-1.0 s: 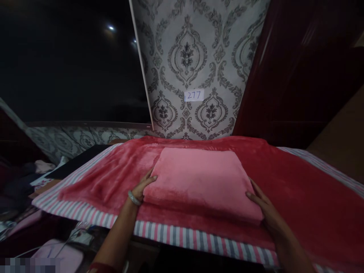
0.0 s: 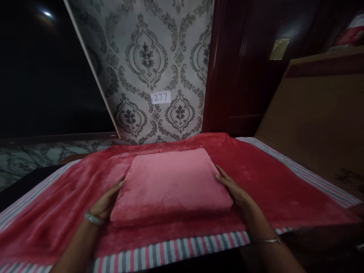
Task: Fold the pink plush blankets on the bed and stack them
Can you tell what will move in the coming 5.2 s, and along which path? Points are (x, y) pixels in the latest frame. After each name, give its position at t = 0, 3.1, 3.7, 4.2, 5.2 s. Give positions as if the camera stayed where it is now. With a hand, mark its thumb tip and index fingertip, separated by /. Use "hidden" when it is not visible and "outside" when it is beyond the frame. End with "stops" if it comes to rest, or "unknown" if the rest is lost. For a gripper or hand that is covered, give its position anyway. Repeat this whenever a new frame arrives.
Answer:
folded pink plush blanket: (172, 184) (171, 192) (179, 191) (178, 192) (182, 192)
right hand: (216, 174)/(214, 165) (202, 150)/(202, 148) (184, 152)/(184, 155) (185, 152)/(185, 156) (193, 152)/(193, 156)

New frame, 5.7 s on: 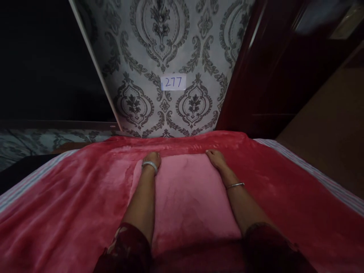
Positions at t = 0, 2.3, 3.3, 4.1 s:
folded pink plush blanket: (188, 197) (184, 205) (181, 214) (181, 217)
left hand: (158, 154)/(158, 156) (130, 216)/(130, 202) (131, 210)/(130, 201) (131, 213)/(125, 210)
right hand: (207, 151)/(205, 156) (247, 203)/(241, 183) (245, 205)/(234, 188) (246, 206)/(235, 190)

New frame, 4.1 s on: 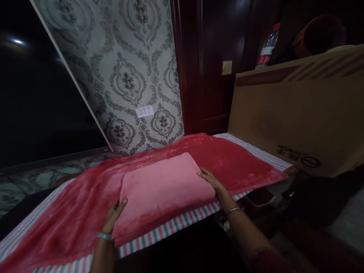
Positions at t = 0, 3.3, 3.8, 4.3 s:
folded pink plush blanket: (163, 193) (152, 181) (161, 182) (164, 185)
right hand: (198, 173)/(195, 169) (195, 163)/(193, 161) (192, 163)/(191, 160) (198, 171)/(200, 171)

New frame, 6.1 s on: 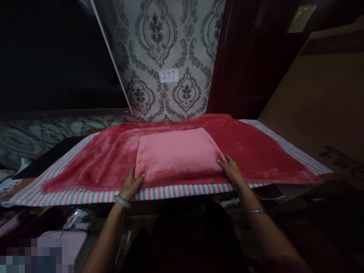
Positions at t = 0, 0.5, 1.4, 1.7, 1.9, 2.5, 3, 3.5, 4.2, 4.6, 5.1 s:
left hand: (147, 170)/(140, 162) (157, 157)/(152, 144) (168, 154)/(165, 145) (165, 149)/(163, 142) (174, 149)/(178, 144) (172, 138)/(173, 134) (159, 144)/(163, 140) (157, 141)/(159, 136) (176, 168)/(181, 158) (177, 175)/(185, 162) (177, 174)/(185, 162)
right hand: (216, 158)/(218, 154) (194, 150)/(192, 140) (190, 135)/(191, 130) (177, 149)/(174, 143) (168, 173)/(160, 163) (170, 172)/(162, 163) (157, 177)/(149, 170) (152, 188)/(143, 177) (183, 144)/(176, 143) (177, 143)/(172, 137) (190, 129)/(190, 126)

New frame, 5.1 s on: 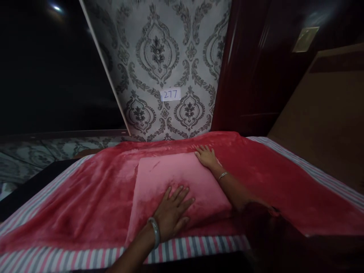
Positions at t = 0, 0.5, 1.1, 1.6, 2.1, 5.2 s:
folded pink plush blanket: (177, 191) (181, 184) (180, 184) (181, 188) (189, 199) hidden
left hand: (185, 218)/(195, 199) (189, 214)/(196, 198) (175, 207)/(174, 191) (144, 201)/(145, 198) (157, 231)/(157, 223) unknown
right hand: (196, 151)/(196, 147) (209, 184)/(206, 172) (218, 194)/(215, 181) (229, 184)/(224, 176) (257, 200)/(230, 188) unknown

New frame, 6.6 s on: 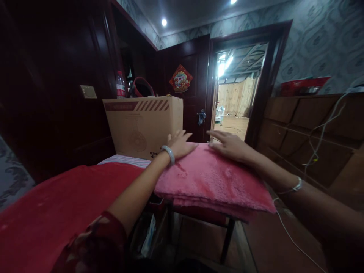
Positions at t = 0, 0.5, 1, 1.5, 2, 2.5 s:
left hand: (196, 146)/(191, 137) (200, 157)/(195, 146) (190, 146)/(186, 140) (174, 155)/(173, 151) (83, 244)/(81, 226) outside
right hand: (209, 146)/(206, 135) (203, 157)/(201, 146) stops

